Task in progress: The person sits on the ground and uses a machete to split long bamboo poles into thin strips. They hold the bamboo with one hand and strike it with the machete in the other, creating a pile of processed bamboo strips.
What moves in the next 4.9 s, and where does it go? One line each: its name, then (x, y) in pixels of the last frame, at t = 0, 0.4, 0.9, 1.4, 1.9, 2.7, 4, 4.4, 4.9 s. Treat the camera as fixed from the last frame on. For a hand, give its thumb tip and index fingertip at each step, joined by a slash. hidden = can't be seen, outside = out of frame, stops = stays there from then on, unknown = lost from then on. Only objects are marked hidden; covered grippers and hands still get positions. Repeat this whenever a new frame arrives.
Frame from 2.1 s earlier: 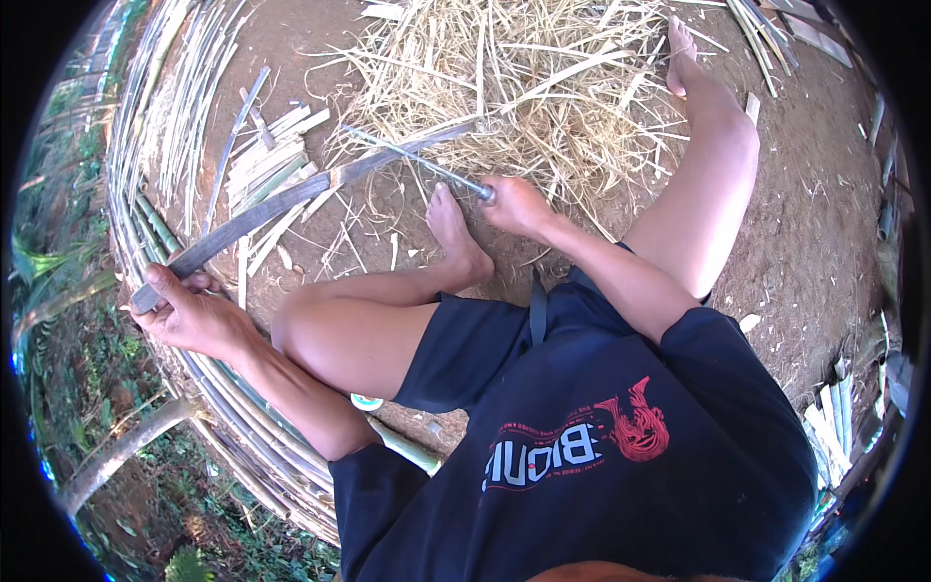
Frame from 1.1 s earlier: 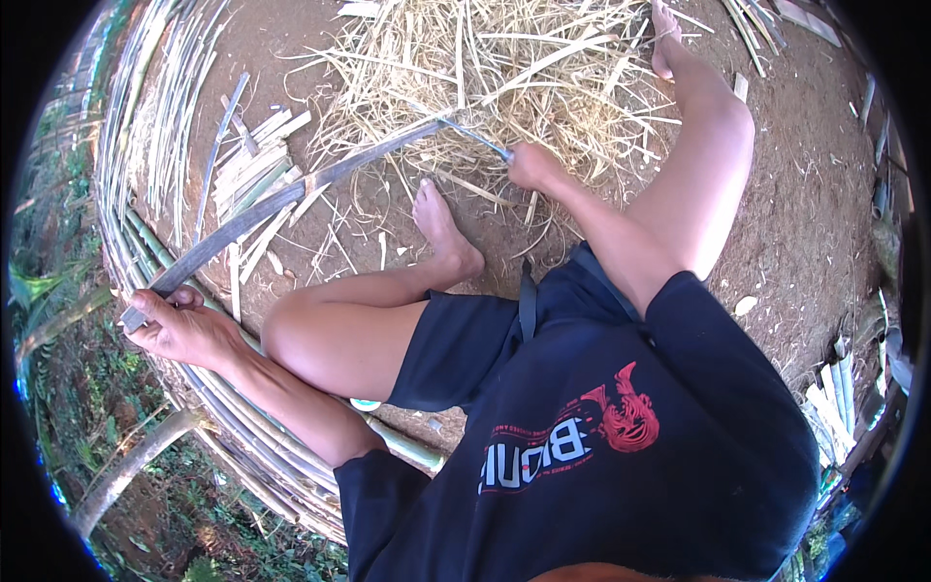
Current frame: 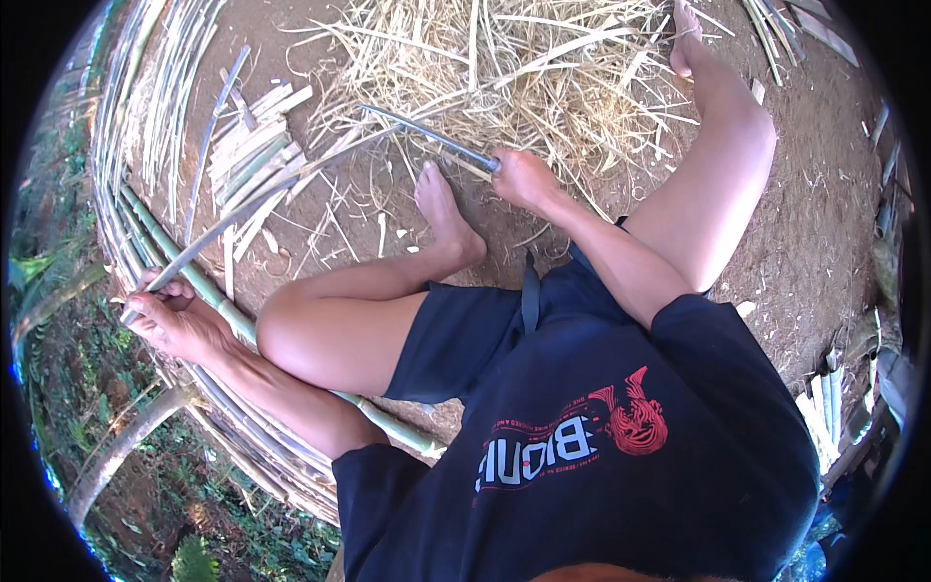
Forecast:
machete: (441, 140) (454, 135) (502, 124) (459, 136) (479, 134) (396, 168) (479, 130) (471, 132) (438, 150)
left hand: (134, 306)/(149, 289) (132, 309)/(147, 289) (135, 306)/(148, 288) (140, 324)/(141, 299) (134, 318)/(141, 289) (136, 339)/(141, 305) (129, 331)/(138, 298) (128, 329)/(142, 297) (138, 341)/(145, 309)
right hand: (495, 178)/(491, 173) (508, 169)/(505, 165) (527, 167)/(528, 164) (500, 173)/(498, 172) (522, 172)/(523, 173) (465, 198)/(466, 197) (510, 170)/(511, 167) (514, 169)/(514, 170) (489, 185)/(486, 180)

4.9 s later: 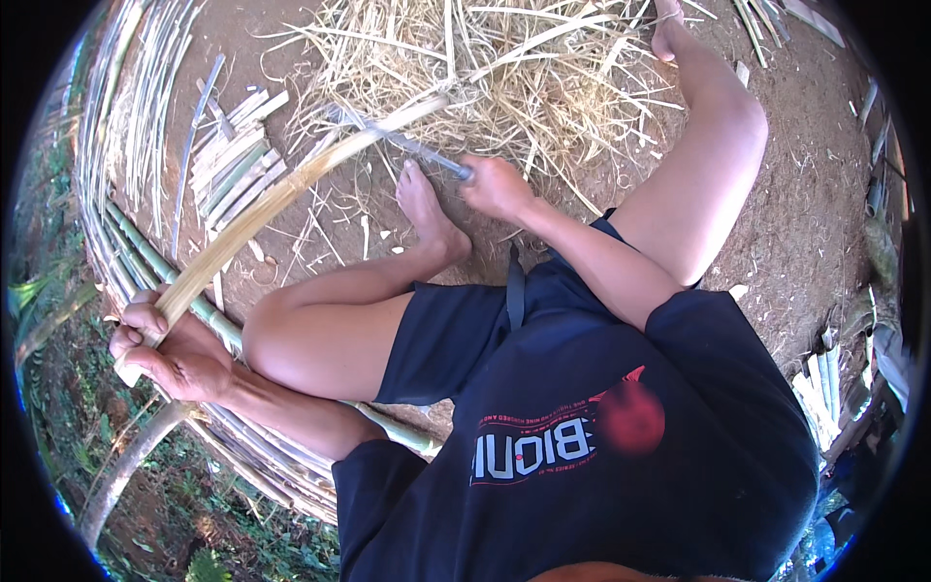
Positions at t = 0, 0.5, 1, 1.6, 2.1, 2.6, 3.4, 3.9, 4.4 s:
machete: (416, 148) (464, 126) (475, 125) (427, 137) (467, 125) (474, 126) (471, 126) (407, 156) (468, 134)
left hand: (127, 367)/(131, 335) (126, 365)/(129, 336) (128, 363)/(128, 333) (140, 368)/(144, 346) (133, 360)/(139, 332) (130, 355)/(134, 326) (131, 345)/(129, 309) (131, 349)/(140, 313) (125, 339)/(142, 299)
right hand: (470, 182)/(467, 176) (497, 164)/(497, 161) (499, 170)/(500, 171) (483, 173)/(482, 170) (498, 169)/(499, 165) (497, 170)/(499, 166) (493, 171)/(495, 168) (470, 185)/(468, 180) (491, 180)/(491, 175)

